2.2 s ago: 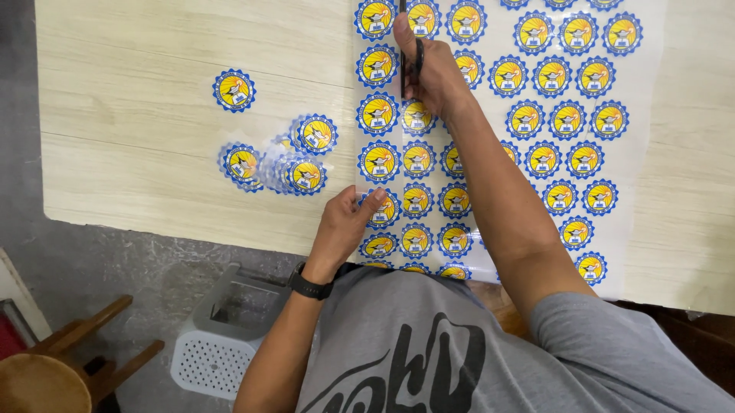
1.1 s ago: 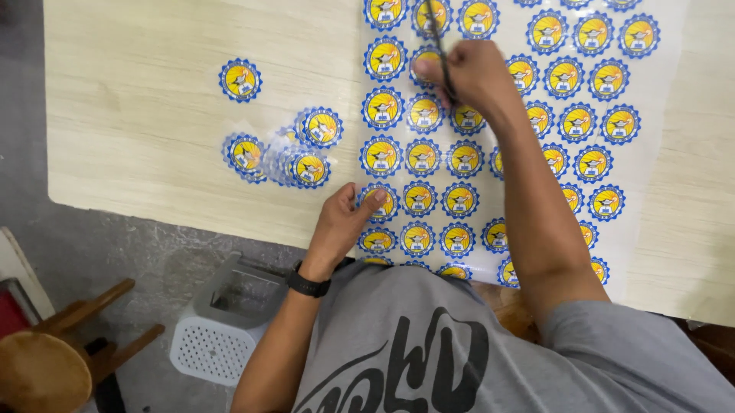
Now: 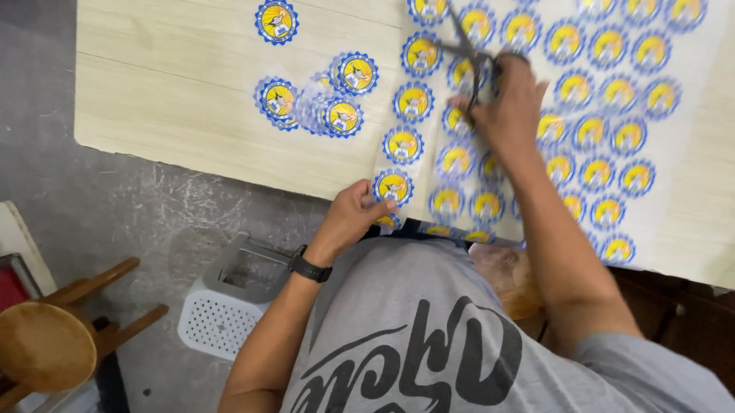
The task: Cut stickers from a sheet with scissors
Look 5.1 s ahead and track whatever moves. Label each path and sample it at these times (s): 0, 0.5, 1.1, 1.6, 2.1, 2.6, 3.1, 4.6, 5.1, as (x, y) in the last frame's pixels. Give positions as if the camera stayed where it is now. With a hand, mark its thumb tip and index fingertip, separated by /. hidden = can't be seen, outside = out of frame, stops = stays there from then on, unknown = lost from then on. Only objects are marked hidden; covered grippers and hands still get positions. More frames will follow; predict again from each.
black scissors: (477, 59) (558, 38) (510, 54) (524, 43) outside (523, 2) (516, 0) outside outside
large clear sticker sheet: (551, 75) (570, 50) (562, 34) stops
left hand: (396, 202)/(394, 190) (362, 216)/(345, 209) (438, 34)/(418, 21) (435, 33)/(416, 13) (433, 41)/(413, 56) (437, 36)/(422, 54) (437, 36)/(425, 52) (433, 32)/(398, 60) (437, 34)/(411, 61)
right hand: (445, 95)/(493, 65) (528, 77)/(576, 45) (524, 96)/(536, 85) (547, 63)/(565, 65) (537, 10)/(539, 24) (535, 8)/(532, 27) (537, 9)/(536, 26) outside (466, 1)/outside

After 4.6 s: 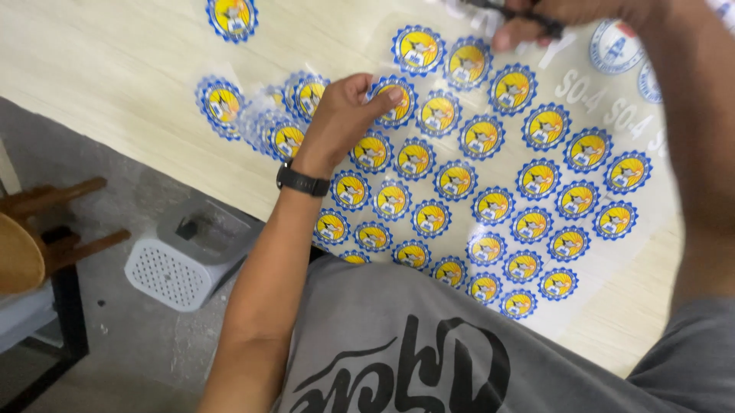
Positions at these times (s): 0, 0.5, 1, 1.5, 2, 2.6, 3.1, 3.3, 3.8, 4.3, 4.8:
black scissors: (511, 13) (490, 28) (479, 112) (469, 106) (473, 112) (467, 112) (468, 110) (468, 110) (449, 107) (408, 83) (463, 139)
strip of blue and yellow stickers: (371, 153) (380, 150) (370, 143) (376, 146) (380, 154) (383, 157) (381, 159) (380, 161) (363, 178) (346, 198) (350, 170)
left hand: (402, 88)/(358, 105) (405, 92)/(369, 112) (388, 81)/(371, 97) (394, 88)/(389, 92) (410, 95)/(365, 116) (410, 99)/(366, 119) (411, 99)/(367, 119) (413, 103)/(371, 122) (399, 105)/(359, 108) (382, 129)/(358, 142) (363, 119)/(335, 127)
right hand: (489, 57)/(522, 50) (449, 60)/(477, 52) (493, 157)/(509, 146) (482, 151)/(500, 138) (490, 159)/(506, 146) (487, 155)/(497, 147) (492, 156)/(506, 144) (491, 155)/(500, 144) (464, 157)/(482, 141) (407, 136)/(419, 121) (480, 181)/(492, 172)

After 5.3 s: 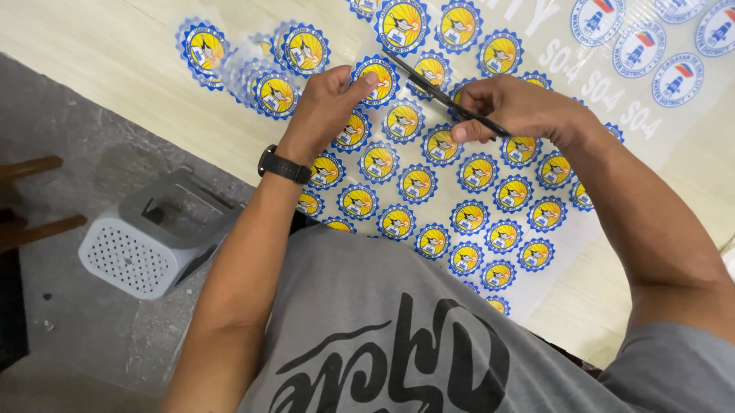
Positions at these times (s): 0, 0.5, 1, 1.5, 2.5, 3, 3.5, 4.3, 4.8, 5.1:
black scissors: (442, 98) (439, 94) (442, 94) (437, 89) (430, 41) (470, 126) (449, 113) (449, 112) (448, 110) (443, 106)
strip of blue and yellow stickers: (350, 131) (351, 129) (353, 129) (353, 132) (351, 148) (349, 140) (359, 141) stops
left hand: (375, 75)/(334, 96) (373, 72)/(335, 96) (374, 73)/(336, 95) (380, 78)/(337, 95) (384, 97)/(362, 111) (367, 89)/(330, 108) (369, 93)/(367, 106) stops
right hand: (455, 137)/(474, 129) (454, 133)/(470, 128) (457, 136)/(477, 129) (457, 132)/(468, 124) (405, 69)/(422, 58) (482, 168)/(495, 159) (459, 156)/(478, 145) (461, 159)/(478, 150) (460, 155)/(477, 147) (452, 152)/(468, 145)

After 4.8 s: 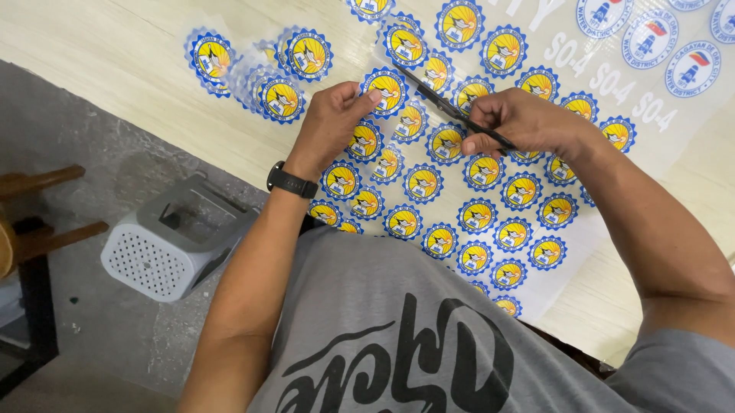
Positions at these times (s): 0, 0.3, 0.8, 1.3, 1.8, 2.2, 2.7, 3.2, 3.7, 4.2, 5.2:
black scissors: (449, 108) (443, 104) (442, 100) (434, 82) (464, 44) (463, 138) (447, 119) (448, 119) (440, 117) (437, 114) (469, 32)
strip of blue and yellow stickers: (363, 141) (363, 143) (362, 145) (349, 164) (336, 167) (356, 148) (355, 148) (355, 150) (357, 153) (359, 154) (368, 134)
left hand: (370, 94)/(369, 105) (371, 94)/(371, 106) (385, 98)/(348, 116) (383, 99)/(339, 114) (363, 101)/(323, 120) (366, 101)/(365, 111) (368, 104)/(368, 112) (376, 102)/(376, 110) (384, 109)/(385, 116) (380, 107)/(382, 114) (374, 115)/(353, 122)
right hand: (462, 152)/(480, 144) (454, 150)/(471, 142) (462, 140)/(476, 135) (440, 133)/(461, 119) (452, 93)/(467, 79) (470, 178)/(485, 169) (457, 164)/(474, 153) (461, 168)/(475, 156) (451, 160)/(463, 152) (450, 160)/(463, 152) (426, 48)/(446, 35)

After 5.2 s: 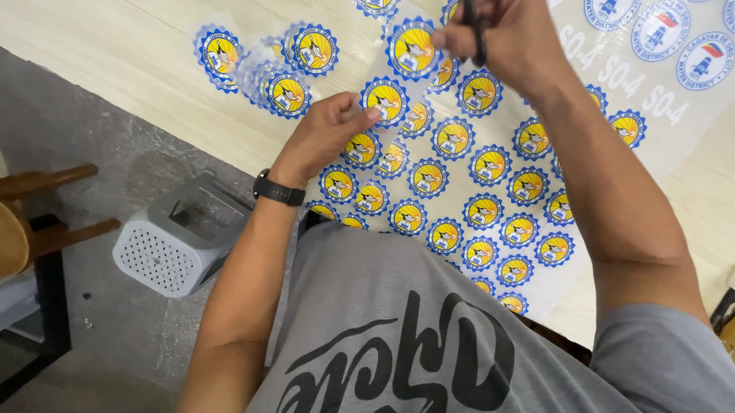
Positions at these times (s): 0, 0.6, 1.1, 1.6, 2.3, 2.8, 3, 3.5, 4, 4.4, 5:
black scissors: (473, 25) (467, 128) (443, 112) (445, 109) (451, 104) (452, 107) (448, 104) (448, 106) (442, 105) (440, 105) (428, 72)
strip of blue and yellow stickers: (373, 128) (360, 141) (357, 144) (358, 142) (362, 135) (367, 137) (369, 138) (364, 141) (364, 143) stops
left hand: (379, 109)/(358, 117) (372, 98)/(336, 120) (368, 103)/(370, 111) (371, 98)/(340, 121) (380, 92)/(376, 106) (383, 93)/(385, 105) (386, 95)/(385, 111) (382, 97)/(370, 118) (383, 99)/(361, 122) (382, 99)/(359, 121) (384, 109)/(382, 100)
right hand: (430, 42)/(451, 29) (477, 161)/(499, 160) (452, 149)/(473, 146) (458, 148)/(482, 142) (458, 145)/(485, 141) (465, 149)/(484, 145) (459, 145)/(480, 142) (461, 145)/(479, 143) (455, 142)/(475, 140) (453, 147)/(468, 142) (425, 131)/(459, 117)

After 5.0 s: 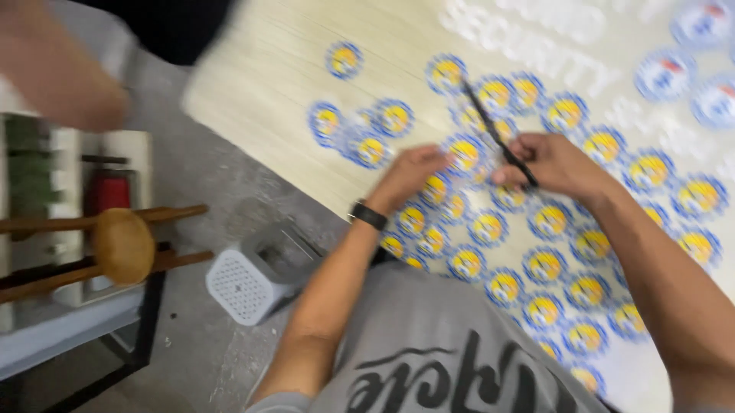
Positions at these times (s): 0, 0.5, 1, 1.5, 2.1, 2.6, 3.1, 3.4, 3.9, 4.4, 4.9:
black scissors: (495, 132) (516, 108) (548, 151) (557, 191) (539, 179) (541, 181) (535, 178) (530, 177) (533, 177) (519, 177) (506, 133)
strip of blue and yellow stickers: (434, 192) (443, 201) (455, 185) (449, 181) (449, 194) (448, 196) (445, 197) (447, 200) (448, 202) (438, 210) (432, 212)
left hand: (455, 160)/(453, 154) (460, 176)/(445, 185) (471, 152)/(467, 164) (466, 143)/(464, 148) (471, 148)/(469, 155) (471, 147)/(469, 155) (471, 146)/(471, 154) (472, 152)/(472, 157) (473, 155)/(471, 161) (471, 160)/(469, 168) (468, 160)/(468, 167)
right hand: (490, 179)/(522, 170) (506, 156)/(522, 150) (541, 194)/(558, 191) (564, 236)/(587, 226) (547, 223)/(567, 214) (546, 223)/(567, 216) (542, 224)/(559, 217) (536, 221)/(551, 214) (541, 223)/(555, 216) (527, 220)/(541, 212) (498, 182)/(514, 174)

